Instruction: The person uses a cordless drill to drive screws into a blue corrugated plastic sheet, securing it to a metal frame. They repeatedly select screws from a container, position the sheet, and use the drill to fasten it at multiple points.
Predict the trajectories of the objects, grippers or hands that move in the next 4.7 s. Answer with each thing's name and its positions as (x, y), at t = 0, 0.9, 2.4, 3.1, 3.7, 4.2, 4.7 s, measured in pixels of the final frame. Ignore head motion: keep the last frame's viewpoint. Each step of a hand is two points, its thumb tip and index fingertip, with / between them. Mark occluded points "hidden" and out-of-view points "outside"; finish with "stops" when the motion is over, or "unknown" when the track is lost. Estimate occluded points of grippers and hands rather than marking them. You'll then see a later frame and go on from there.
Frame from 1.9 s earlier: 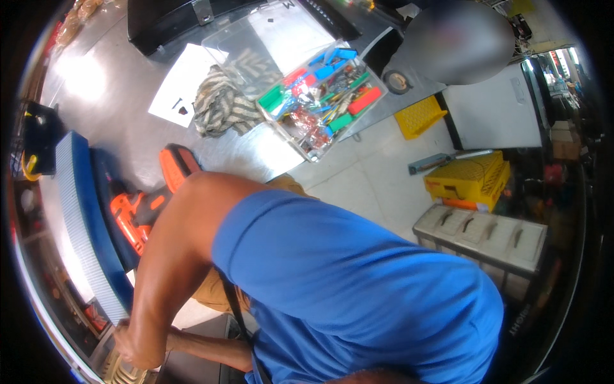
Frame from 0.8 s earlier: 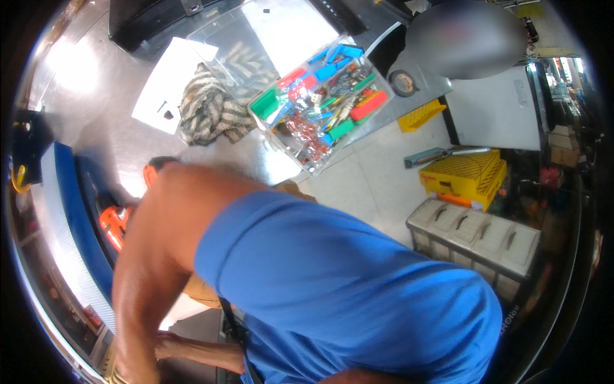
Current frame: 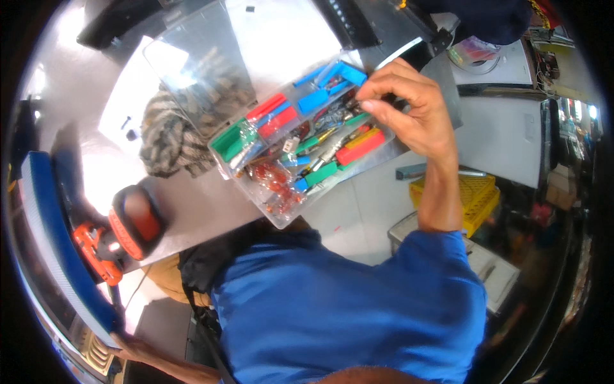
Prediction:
blue device with ribbed silver panel: (56, 254) (65, 261) (72, 261) (66, 263) stops
green battery cell: (307, 145) (307, 145) (307, 145) (307, 145) (307, 145) (307, 145) (300, 134)
small white USB connector: (291, 145) (291, 145) (291, 145) (308, 98) (291, 116) stops
right hand: (366, 107)/(365, 97) (359, 102)/(359, 91) (343, 127)/(339, 114) (351, 115)/(356, 109) (342, 129)/(338, 119) (376, 118)/(369, 103) (343, 154)/(327, 127)

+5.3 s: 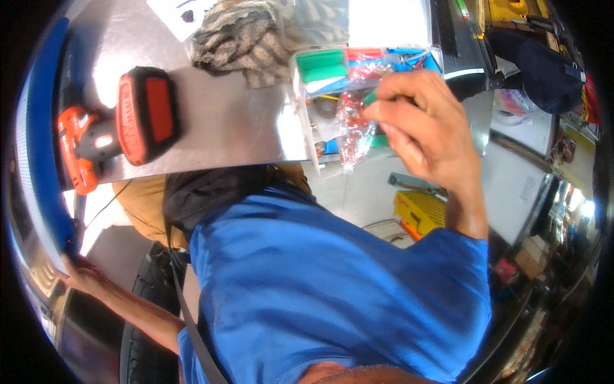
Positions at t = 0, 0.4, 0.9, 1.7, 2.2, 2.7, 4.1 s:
clear bag of red parts: (353, 125) (358, 140) (371, 142) (386, 140) (386, 140) (386, 140) hidden
green battery cell: (370, 97) (383, 85) (383, 85) (407, 90) hidden hidden hidden
right hand: (379, 137)/(368, 117) (377, 141)/(367, 123) (387, 157)/(391, 135) (415, 109)/(416, 96) (371, 177)/(378, 106) (366, 157)/(371, 114) (352, 113)/(355, 107)

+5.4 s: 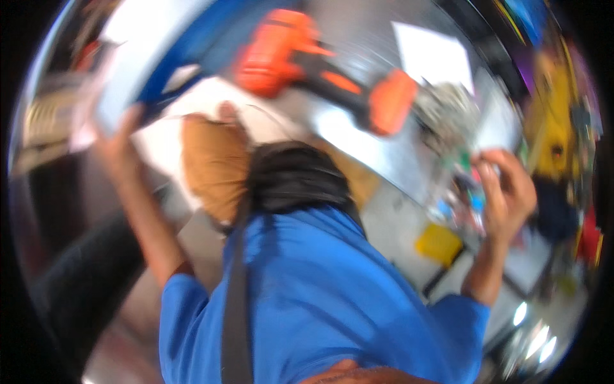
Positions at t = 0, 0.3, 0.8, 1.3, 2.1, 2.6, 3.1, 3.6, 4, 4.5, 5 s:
blue device with ribbed silver panel: (168, 34) (164, 34) (146, 35) (135, 38) (145, 33) (143, 35) (134, 40) (151, 38) (150, 15) (163, 5) (161, 29)
small dark screw: hidden hidden (140, 113) (139, 108) (143, 83) (146, 102) (137, 112) (167, 83) (161, 85) (169, 77) (163, 86)
left hand: (132, 105)/(104, 90) (166, 99)/(120, 74) (185, 86)/(127, 63) (182, 87)/(124, 63) (178, 81)/(130, 57) (181, 83)/(128, 56) (183, 85)/(122, 62) (185, 80)/(127, 59) (187, 88)/(120, 63) (188, 74)/(135, 83) (188, 85)/(147, 82)
right hand: (482, 164)/(481, 155) (223, 111)/(200, 93) (146, 111)/(134, 104) (143, 103)/(131, 99) (136, 82)/(144, 69) (145, 108)/(149, 93) (136, 112)/(135, 100) (181, 90)/(211, 33) (153, 84)/(138, 36) (159, 84)/(151, 13) (364, 85)/(339, 17)

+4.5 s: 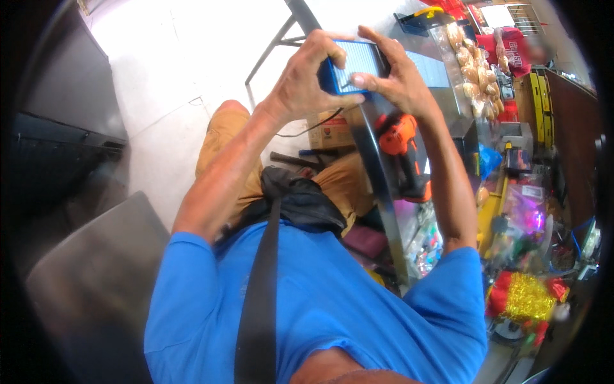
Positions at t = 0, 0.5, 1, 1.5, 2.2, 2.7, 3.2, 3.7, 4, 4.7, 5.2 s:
blue device with ribbed silver panel: (411, 67) (393, 71) (391, 66) (391, 69) (378, 62) (374, 61) (363, 58) stops
orange cordless drill: (404, 156) (401, 151) (402, 147) (487, 140) (481, 92) (481, 78) (476, 55) (474, 55) (471, 55) (470, 57) (465, 56)
left hand: (357, 98)/(340, 64) (357, 106)/(335, 70) (342, 95)/(344, 84) (340, 99)/(345, 88) (343, 99)/(346, 89) (342, 100)/(348, 88) (341, 99)/(345, 87) (342, 97)/(345, 85) (341, 96)/(348, 77) (343, 99)/(356, 66) (341, 102)/(354, 65)
right hand: (351, 86)/(362, 31) (409, 173)/(417, 132) (405, 166)/(420, 128) (477, 173)/(494, 129) (472, 134)/(484, 90) (471, 126)/(481, 76) (471, 110)/(469, 58) (473, 105)/(468, 57) (470, 109)/(465, 60) (468, 116)/(461, 68) (465, 113)/(455, 65)

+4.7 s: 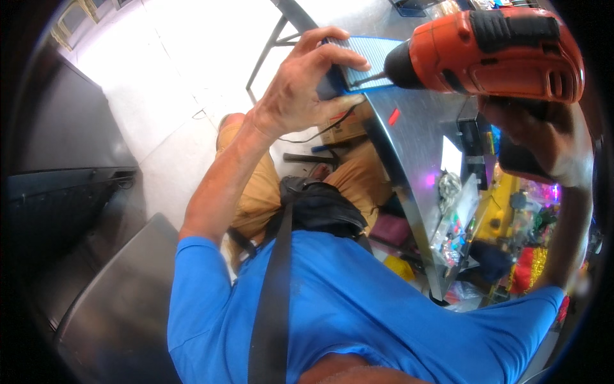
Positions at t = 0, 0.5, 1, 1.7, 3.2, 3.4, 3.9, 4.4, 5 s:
blue device with ribbed silver panel: (376, 56) (374, 55) (391, 62) (389, 66) (395, 71) (391, 68) (395, 71) (394, 67) (393, 62)
orange cordless drill: (499, 67) (494, 66) (498, 77) (482, 97) (478, 106) (474, 103) (470, 104) (472, 105) (474, 110)
small dark screw: (355, 84) (350, 85) (363, 92) (354, 100) (355, 103) (351, 101) (354, 102) (350, 97) (348, 87)
left hand: (355, 101)/(365, 67) (353, 105)/(363, 66) (373, 98)/(354, 38) (367, 102)/(355, 44) (369, 105)/(360, 47) (364, 103)/(357, 42) (366, 107)/(360, 44) (365, 101)/(356, 41) (367, 99)/(351, 36)
right hand: (490, 119)/(481, 67) (488, 116)/(475, 63) (493, 129)/(480, 80) (493, 127)/(476, 79) (470, 131)/(457, 86) (464, 126)/(449, 82) (466, 126)/(451, 86) (467, 122)/(452, 84) (459, 120)/(452, 75)

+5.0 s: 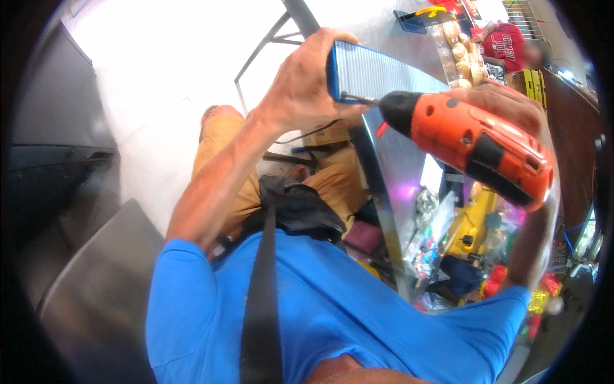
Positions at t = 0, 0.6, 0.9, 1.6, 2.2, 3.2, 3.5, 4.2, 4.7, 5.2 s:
blue device with ribbed silver panel: (393, 77) (394, 69) (388, 68) (375, 58) (387, 64) (338, 44) (358, 47) (345, 42) (358, 76) (384, 87)
orange cordless drill: (472, 139) (452, 174) (419, 170) (415, 176) stops
small dark screw: (344, 95) (324, 49) (311, 45) hidden hidden hidden hidden hidden hidden hidden
left hand: (361, 109)/(356, 45) (360, 73)/(325, 20) (347, 69)/(314, 20) (299, 47)/outside (385, 86)/(405, 52) (384, 96)/(411, 66) (395, 120)/(418, 80) (396, 114)/(414, 69) (420, 120)/(424, 78) (426, 104)/(423, 78)
right hand: (453, 144)/(452, 99) (437, 182)/(448, 161) (414, 182)/(429, 151) (416, 120)/(444, 77) (411, 107)/(430, 70) (405, 114)/(429, 81) (415, 122)/(406, 97) (414, 107)/(406, 84) (422, 83)/(400, 79) (440, 196)/(450, 172)

